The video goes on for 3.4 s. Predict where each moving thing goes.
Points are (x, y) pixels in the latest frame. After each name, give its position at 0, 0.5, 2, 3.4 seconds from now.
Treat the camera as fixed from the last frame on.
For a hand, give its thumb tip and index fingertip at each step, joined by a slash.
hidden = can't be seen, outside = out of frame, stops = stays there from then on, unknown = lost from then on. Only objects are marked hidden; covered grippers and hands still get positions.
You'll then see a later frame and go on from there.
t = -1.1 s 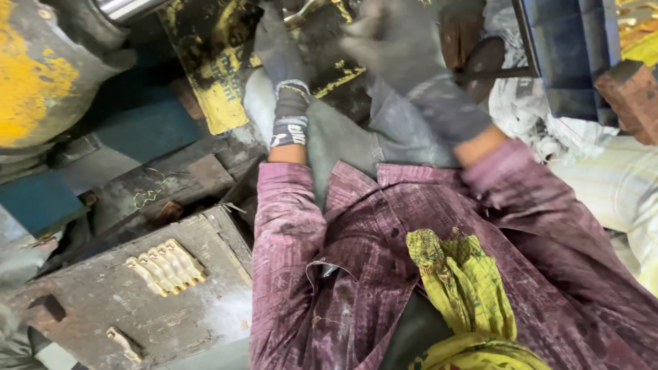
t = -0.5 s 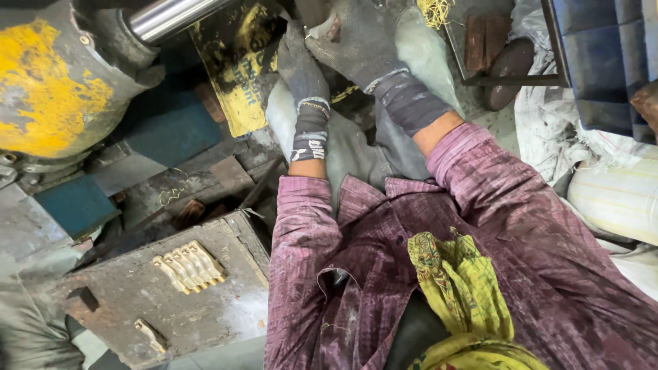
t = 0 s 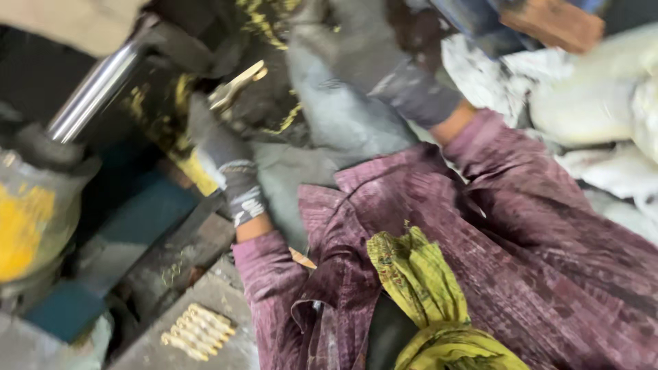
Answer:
brass door handle: (236, 85) (247, 92) (266, 46) (259, 51)
left hand: (220, 119)/(197, 95) (213, 111)/(203, 96) (271, 73)/(261, 68) (276, 73)/(241, 64)
right hand: (304, 28)/(311, 17) (522, 25)/(547, 22) (262, 60)/(261, 46) (250, 66)/(248, 56)

